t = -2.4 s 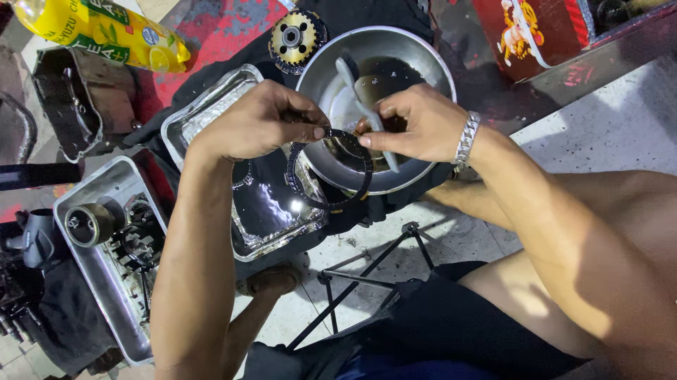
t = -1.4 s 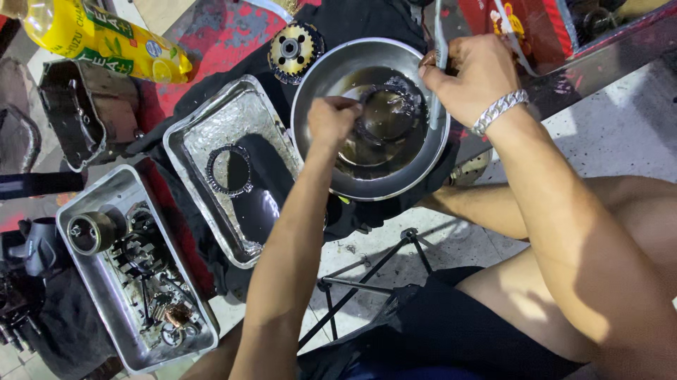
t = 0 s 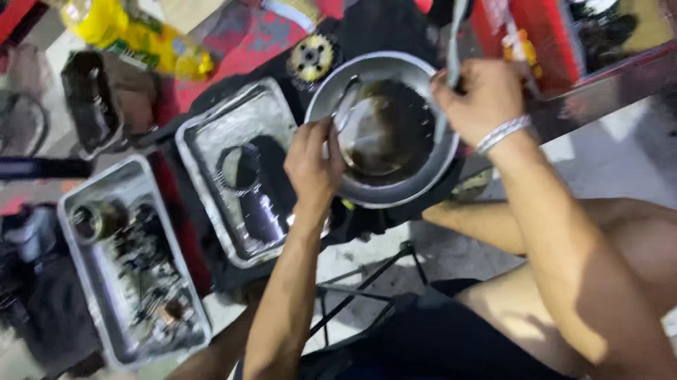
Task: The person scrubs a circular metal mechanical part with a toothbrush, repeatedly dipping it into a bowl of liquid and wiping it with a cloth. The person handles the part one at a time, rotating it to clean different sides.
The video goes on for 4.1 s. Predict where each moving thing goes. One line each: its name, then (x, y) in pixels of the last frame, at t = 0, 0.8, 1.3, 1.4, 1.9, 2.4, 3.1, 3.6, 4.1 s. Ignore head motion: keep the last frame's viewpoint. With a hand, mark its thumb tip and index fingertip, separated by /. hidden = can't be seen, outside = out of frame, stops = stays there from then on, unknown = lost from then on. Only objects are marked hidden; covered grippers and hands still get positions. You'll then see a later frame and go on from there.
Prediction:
grey toothbrush: (454, 51) (424, 74) (405, 107) (408, 107) (414, 103) (413, 102) (412, 104) (403, 118) (382, 133)
black clutch plate ring: (344, 103) (341, 113) (352, 133) (351, 137) (349, 133) (350, 140) (317, 73) (316, 67) (321, 73)
left hand: (327, 126)/(326, 116) (330, 130)/(329, 120) (311, 147)/(310, 143) (310, 152)/(309, 147) (311, 154)/(309, 147) (305, 154)/(312, 150) (303, 94)/(300, 101) (325, 101)/(288, 53) (329, 101)/(292, 63)
right hand: (430, 82)/(441, 84) (410, 99)/(416, 94) (391, 124)/(397, 129) (391, 127)/(394, 130) (393, 122)/(391, 119) (395, 120)/(396, 122) (397, 121)/(403, 120) (389, 134)/(397, 131) (369, 146)/(385, 145)

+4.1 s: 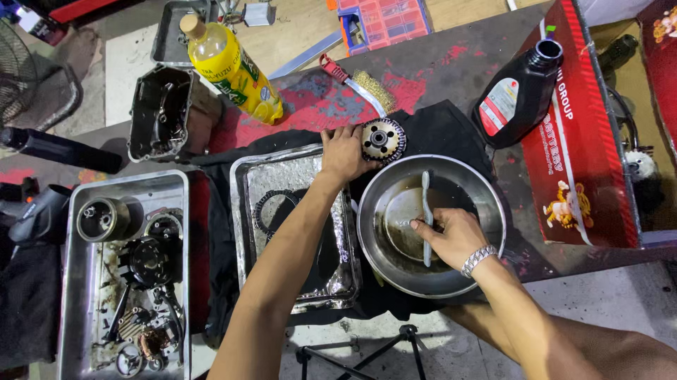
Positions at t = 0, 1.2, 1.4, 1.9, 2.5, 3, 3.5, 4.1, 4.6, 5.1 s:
grey toothbrush: (427, 217) (364, 266) (362, 267) (348, 253) (297, 251) (328, 240) (315, 233) (318, 239) (319, 232) (318, 239)
black clutch plate ring: (381, 141) (409, 133) stops
black clutch plate ring: (277, 212) (305, 227) (296, 242) (272, 286) (266, 252) (258, 247) stops
left hand: (378, 168)/(359, 124) (296, 191)/(297, 188) (290, 195)/(291, 191) (278, 259)/(277, 252) (279, 248)/(284, 240) (278, 247)/(282, 236) (276, 249)/(280, 240) stops
right hand: (413, 225)/(424, 228) (372, 283)/(377, 265) (373, 283)/(380, 270) (366, 265)/(365, 251) (315, 264)/(299, 247) (344, 256)/(334, 241) (329, 248)/(317, 231) (334, 258)/(321, 240) (333, 249)/(320, 229) (331, 252)/(318, 237)

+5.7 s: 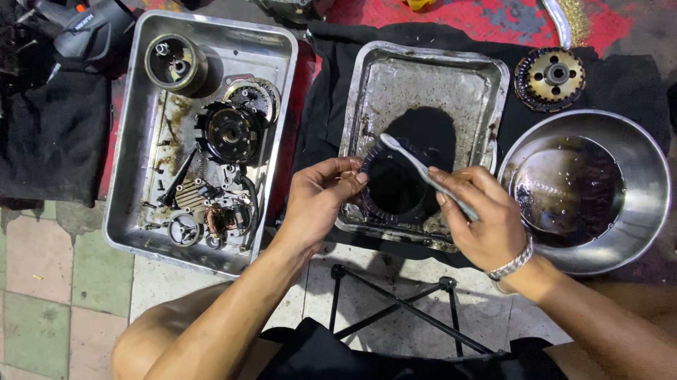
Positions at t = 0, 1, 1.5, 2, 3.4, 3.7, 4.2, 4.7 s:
grey toothbrush: (427, 175) (439, 180) (421, 177) (415, 185) (414, 185) (416, 183) (409, 191) (417, 175)
black clutch plate ring: (398, 182) (383, 187) (403, 182) (400, 181) (402, 172) stops
right hand: (442, 200)/(436, 174) (460, 200)/(448, 178) (431, 199)/(424, 174) (435, 208)/(423, 181) (428, 208)/(420, 183) (430, 208)/(422, 180) (429, 211)/(419, 184) (429, 200)/(423, 174)

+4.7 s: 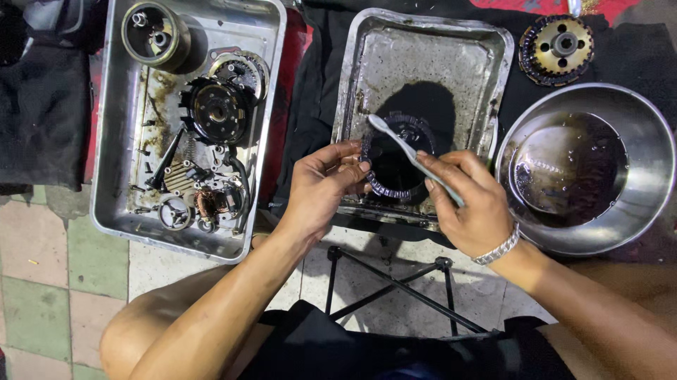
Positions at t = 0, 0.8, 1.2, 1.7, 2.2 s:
grey toothbrush: (416, 158) (418, 162) (422, 155) (434, 147) (428, 158)
black clutch plate ring: (399, 156) (398, 162) (398, 163) (384, 172) (395, 165)
right hand: (429, 185)/(422, 157) (430, 186)/(424, 158) (431, 182)/(424, 155) (446, 172)/(441, 147) (439, 182)/(433, 156)

